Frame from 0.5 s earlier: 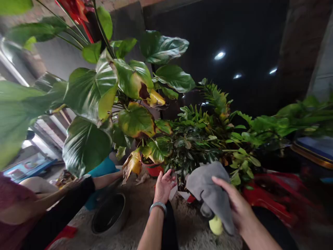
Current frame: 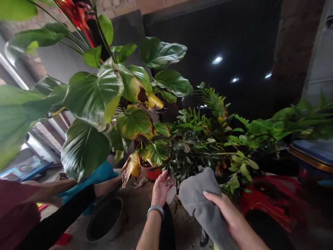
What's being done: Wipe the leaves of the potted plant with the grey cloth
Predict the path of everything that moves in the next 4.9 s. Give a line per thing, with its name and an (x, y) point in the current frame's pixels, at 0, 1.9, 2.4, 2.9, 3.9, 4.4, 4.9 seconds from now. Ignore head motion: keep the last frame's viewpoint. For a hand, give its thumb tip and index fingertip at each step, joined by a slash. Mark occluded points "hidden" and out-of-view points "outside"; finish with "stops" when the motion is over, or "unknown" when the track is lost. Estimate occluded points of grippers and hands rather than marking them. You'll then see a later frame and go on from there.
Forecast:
grey cloth: (205, 202) (165, 160) (176, 160) (189, 151) (215, 162) (209, 206) hidden
right hand: (202, 190)/(202, 193) (170, 166)/(170, 163) (182, 165)/(181, 164) (193, 158)/(192, 157) (216, 158)/(214, 156) (209, 187)/(206, 189) unknown

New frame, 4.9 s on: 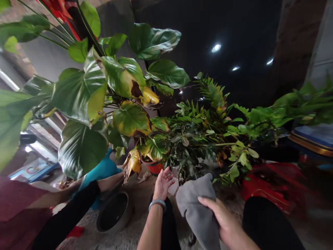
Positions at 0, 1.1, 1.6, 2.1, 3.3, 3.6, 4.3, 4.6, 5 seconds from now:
grey cloth: hidden (195, 203) (186, 200) (175, 192) (197, 141) (196, 143) (194, 149) (203, 181) (181, 148)
left hand: (162, 169)/(168, 167) (196, 207)/(189, 188) (187, 203)/(176, 189) (175, 193)/(168, 181) (199, 149)/(192, 139) unknown

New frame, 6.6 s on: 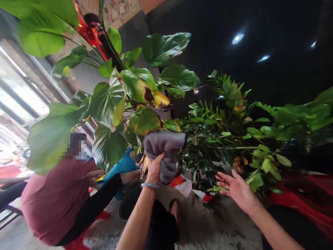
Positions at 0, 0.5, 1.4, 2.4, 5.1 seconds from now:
grey cloth: (165, 151) (170, 164) (181, 191) (210, 166) (189, 193)
right hand: (228, 172)/(218, 172) (228, 172)/(220, 172) (230, 171)/(218, 174) (235, 169)/(224, 172) (235, 170)/(224, 176)

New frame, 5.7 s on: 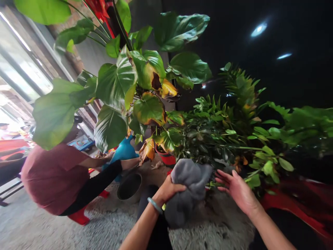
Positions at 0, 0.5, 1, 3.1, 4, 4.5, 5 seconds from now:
grey cloth: (187, 187) (184, 174) hidden (222, 156) (215, 188) (212, 183) (203, 183)
left hand: (188, 182)/(184, 169) (184, 170)/(179, 163) unknown
right hand: (230, 169)/(218, 171) (231, 169)/(218, 171) (228, 169)/(216, 170) (237, 170)/(223, 167) (234, 170)/(222, 167) (235, 170)/(223, 169) (234, 169)/(221, 168)

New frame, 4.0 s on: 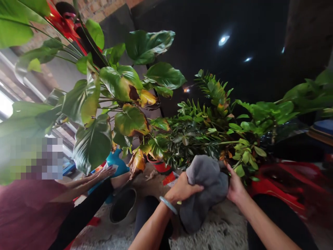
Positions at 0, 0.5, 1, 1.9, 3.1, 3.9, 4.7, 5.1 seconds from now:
grey cloth: (204, 187) (201, 183) (193, 184) (165, 153) (164, 159) (167, 167) (169, 176) (190, 187)
left hand: (205, 185)/(204, 169) (199, 190)/(199, 175) (195, 181)/(188, 170) (161, 153)/(155, 150) (167, 162)/(160, 157) unknown
right hand: (221, 165)/(210, 165) (222, 165)/(212, 167) (221, 165)/(210, 166) (221, 166)/(211, 167) (219, 166)/(211, 167) (218, 166)/(209, 168) (215, 162)/(207, 160) (216, 164)/(213, 162)

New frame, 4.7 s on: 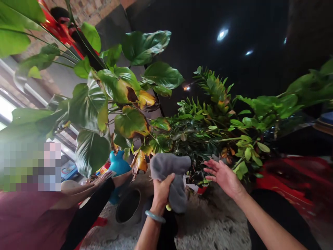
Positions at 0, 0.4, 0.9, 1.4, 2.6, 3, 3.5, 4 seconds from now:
grey cloth: (171, 176) (192, 187) (187, 160) (205, 171) (200, 179) (202, 188) (190, 179) (171, 165)
left hand: (176, 172)/(166, 166) (196, 180)/(187, 168) (190, 153)/(179, 143) (206, 162)/(197, 154) (199, 179)/(193, 157) (204, 189)/(197, 172) (190, 177)/(183, 165) (171, 164)/(165, 157)
right hand: (217, 160)/(209, 159) (218, 162)/(215, 161) (215, 152)/(212, 152) (224, 159)/(218, 161) (228, 159)/(217, 165) (226, 161)/(215, 166) stops

